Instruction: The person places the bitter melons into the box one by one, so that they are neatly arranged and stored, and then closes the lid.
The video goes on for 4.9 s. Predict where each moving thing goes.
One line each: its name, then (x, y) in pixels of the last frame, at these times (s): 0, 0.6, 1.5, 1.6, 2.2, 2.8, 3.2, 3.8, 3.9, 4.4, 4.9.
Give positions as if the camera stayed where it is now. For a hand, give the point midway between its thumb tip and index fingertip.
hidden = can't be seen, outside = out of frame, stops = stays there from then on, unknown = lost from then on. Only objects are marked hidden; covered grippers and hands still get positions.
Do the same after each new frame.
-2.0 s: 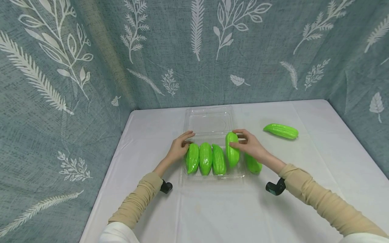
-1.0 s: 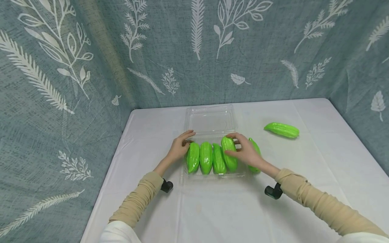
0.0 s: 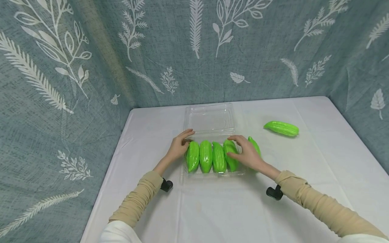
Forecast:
right hand: (219, 145) (219, 143) (217, 144) (217, 144) (216, 144) (224, 141) (233, 138) (245, 133) (245, 133) (244, 136) (241, 140)

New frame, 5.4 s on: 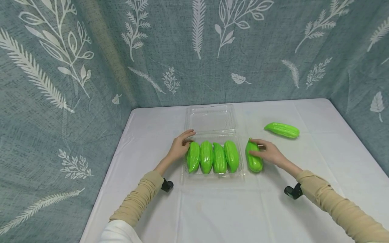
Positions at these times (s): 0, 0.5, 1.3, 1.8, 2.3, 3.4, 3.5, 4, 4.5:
green bitter melon: (254, 157) (254, 156) (255, 156) (255, 156) (255, 157) (261, 138) (261, 137) (255, 138) (244, 138)

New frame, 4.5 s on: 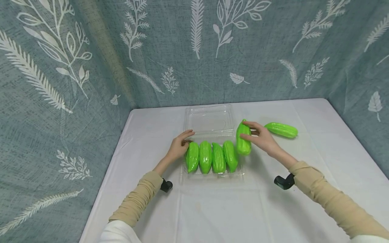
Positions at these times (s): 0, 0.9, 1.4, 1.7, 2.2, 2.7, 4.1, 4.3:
green bitter melon: (244, 138) (225, 143) (216, 145) (212, 146) (206, 149) (203, 153) (199, 156) (199, 156)
right hand: (233, 128) (215, 132) (207, 134) (202, 135) (195, 138) (191, 142) (191, 145) (191, 145)

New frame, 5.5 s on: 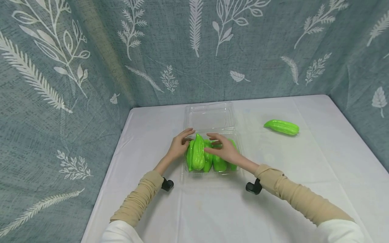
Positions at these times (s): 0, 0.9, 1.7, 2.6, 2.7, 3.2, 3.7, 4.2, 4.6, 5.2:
right hand: (198, 141) (215, 135) (236, 126) (265, 116) (267, 116) (271, 122) (271, 127) (272, 127) (272, 128) (273, 125)

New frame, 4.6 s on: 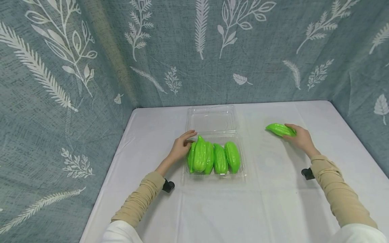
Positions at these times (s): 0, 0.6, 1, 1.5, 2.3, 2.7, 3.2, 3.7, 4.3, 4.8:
green bitter melon: (282, 130) (283, 127) (283, 124) (272, 126) (267, 127) (264, 127) (259, 129) (249, 133) (238, 138) (231, 144)
right hand: (275, 130) (275, 127) (276, 123) (265, 124) (260, 125) (258, 126) (253, 127) (243, 131) (233, 136) (225, 141)

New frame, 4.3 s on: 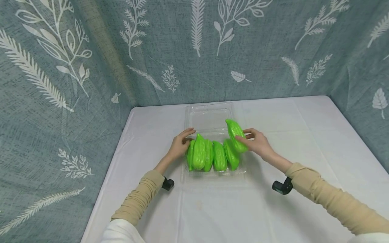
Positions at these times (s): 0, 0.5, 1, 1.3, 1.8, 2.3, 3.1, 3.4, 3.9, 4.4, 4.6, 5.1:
green bitter melon: (236, 136) (229, 142) (227, 145) (225, 148) stops
left hand: (185, 135) (185, 135) (185, 135) (185, 135) (185, 135) (186, 135) (185, 131) (183, 130) (176, 126) (173, 125) (174, 126) (176, 127)
right hand: (231, 134) (224, 140) (221, 142) (218, 144) (218, 144) (218, 145) (225, 139) (229, 133) (236, 123) (235, 119) (234, 121) unknown

